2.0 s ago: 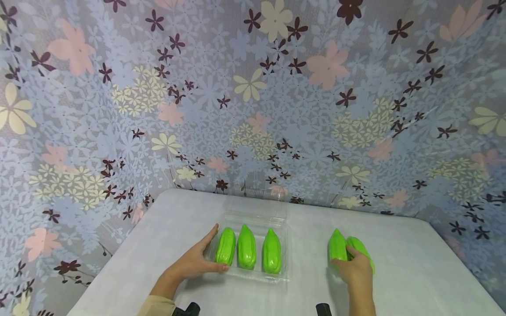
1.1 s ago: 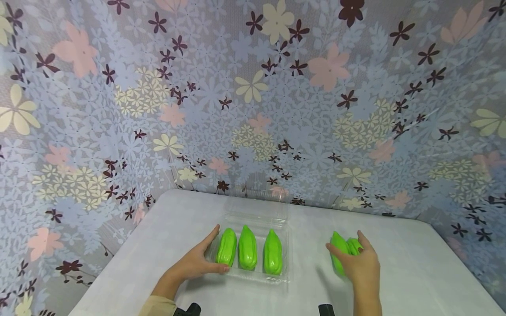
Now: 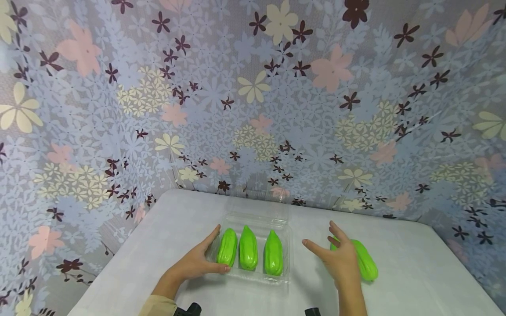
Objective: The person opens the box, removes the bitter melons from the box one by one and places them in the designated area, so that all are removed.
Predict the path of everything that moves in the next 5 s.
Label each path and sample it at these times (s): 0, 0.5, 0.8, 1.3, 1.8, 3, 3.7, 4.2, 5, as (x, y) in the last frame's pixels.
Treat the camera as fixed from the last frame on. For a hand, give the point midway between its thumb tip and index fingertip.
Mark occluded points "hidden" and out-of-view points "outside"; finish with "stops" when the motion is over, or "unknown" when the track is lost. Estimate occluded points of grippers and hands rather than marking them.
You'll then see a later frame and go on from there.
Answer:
right hand: (324, 228) (314, 228) (311, 229) (298, 229) (287, 231) (271, 237) (259, 239) (258, 242) (260, 246)

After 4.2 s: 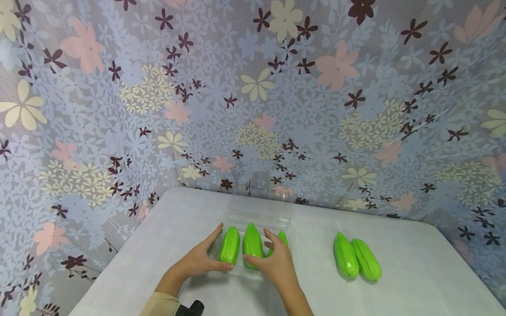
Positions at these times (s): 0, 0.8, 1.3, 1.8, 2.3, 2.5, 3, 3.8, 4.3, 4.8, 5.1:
green bitter melon: (252, 247) (254, 246) (252, 246) (250, 247) (250, 246) (250, 245) (250, 241) (254, 233) (259, 229) (268, 225) (274, 223)
right hand: (261, 240) (262, 245) (259, 247) (256, 253) (256, 252) (256, 251) (256, 247) (261, 237) (267, 235) (276, 230) (282, 228)

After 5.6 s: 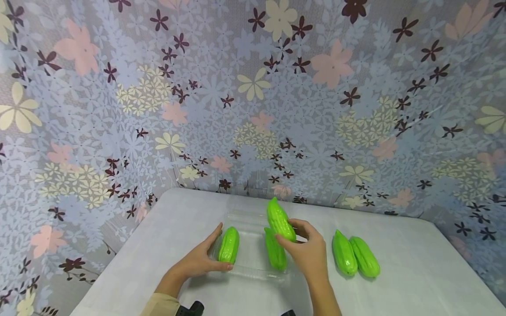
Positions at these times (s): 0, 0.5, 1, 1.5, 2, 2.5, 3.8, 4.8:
green bitter melon: (281, 221) (293, 221) (308, 222) (318, 228) (323, 233) (325, 236) (323, 246) (319, 249)
right hand: (288, 226) (299, 225) (315, 226) (324, 229) (329, 233) (331, 237) (327, 246) (323, 249)

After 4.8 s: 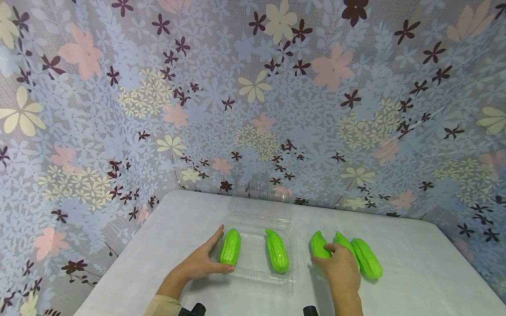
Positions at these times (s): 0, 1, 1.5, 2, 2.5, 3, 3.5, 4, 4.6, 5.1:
green bitter melon: (277, 251) (277, 251) (277, 251) (277, 251) (277, 251) (277, 251) (277, 251) (277, 251) (273, 249) (267, 248)
right hand: (324, 251) (327, 232) (311, 232) (303, 233) (298, 234) (295, 235) (290, 237) (284, 239) (278, 245) (274, 247)

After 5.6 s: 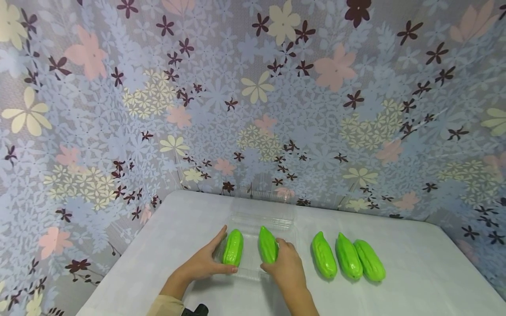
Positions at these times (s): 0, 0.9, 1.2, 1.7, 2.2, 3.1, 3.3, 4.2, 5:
green bitter melon: (268, 248) (267, 246) (265, 244) (267, 239) (272, 233) (284, 228) (291, 225) (324, 225) (356, 229)
right hand: (275, 251) (274, 254) (274, 251) (275, 244) (278, 238) (291, 232) (298, 230) (333, 229) (367, 234)

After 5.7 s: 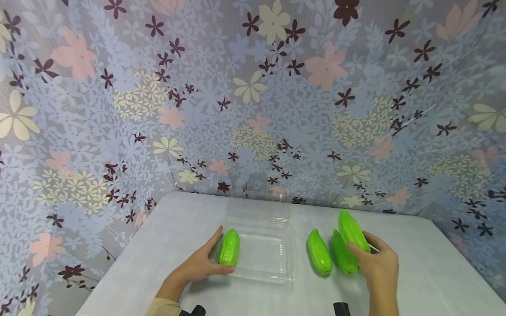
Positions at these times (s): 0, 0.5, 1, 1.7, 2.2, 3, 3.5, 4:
green bitter melon: (353, 233) (364, 240) (387, 248) (387, 256) stops
right hand: (363, 235) (374, 242) (395, 253) (399, 265) (399, 259) (395, 239) (375, 226) (353, 220)

